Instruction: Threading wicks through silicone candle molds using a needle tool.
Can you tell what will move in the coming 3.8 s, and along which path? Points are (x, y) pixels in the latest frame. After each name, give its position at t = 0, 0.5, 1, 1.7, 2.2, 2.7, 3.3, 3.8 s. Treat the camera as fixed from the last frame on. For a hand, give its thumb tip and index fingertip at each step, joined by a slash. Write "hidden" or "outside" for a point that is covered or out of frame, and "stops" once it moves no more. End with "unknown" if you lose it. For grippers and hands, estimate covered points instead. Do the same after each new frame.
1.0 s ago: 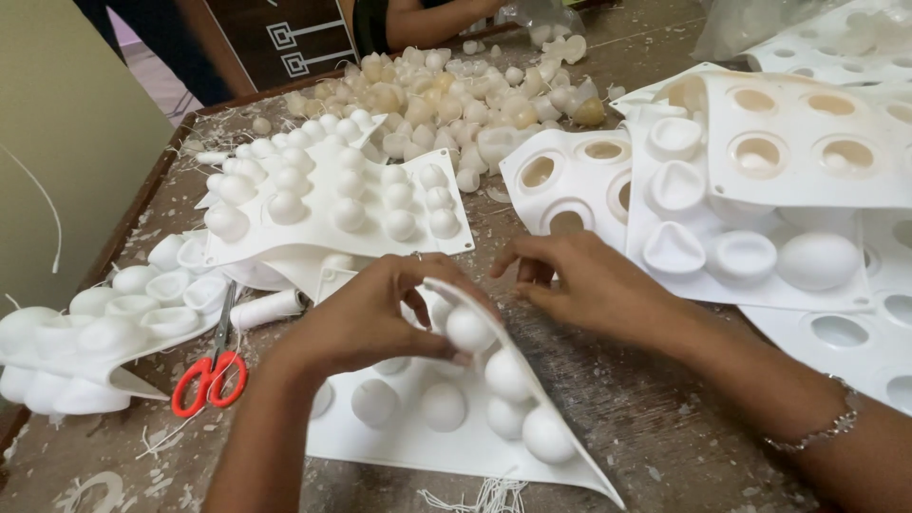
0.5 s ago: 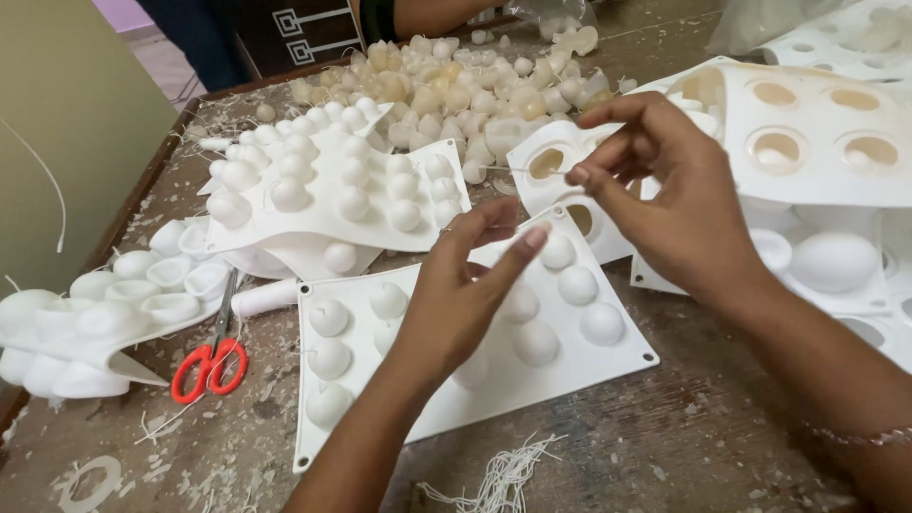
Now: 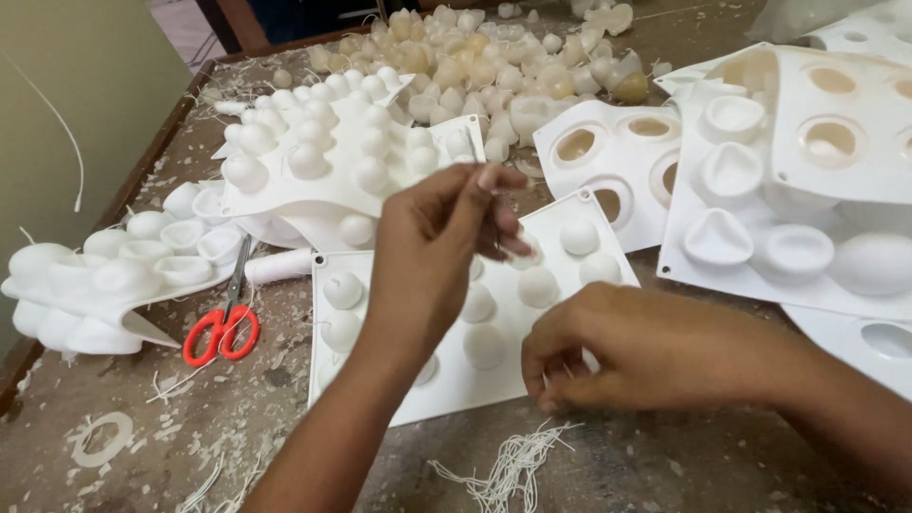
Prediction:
thin metal needle: (544, 223) (520, 288) (501, 318) (501, 324) (494, 307) (487, 275) (515, 288) (520, 288)
short white wick string: hidden hidden hidden (551, 379) (541, 358) (529, 301) (556, 289) (549, 301)
left hand: (489, 170)/(523, 187) (521, 302)/(539, 322) (511, 362)/(520, 344) (538, 372)/(529, 344) (530, 359)/(514, 312) (506, 299)/(516, 301) (517, 291)/(548, 304) (519, 301)/(547, 305)
right hand: (556, 393)/(552, 391) (557, 418)/(555, 410) (553, 429)/(556, 417) (593, 376)/(580, 344) (561, 356)/(539, 345) (543, 323)/(544, 311) (534, 272)/(529, 274) (541, 279)/(528, 269)

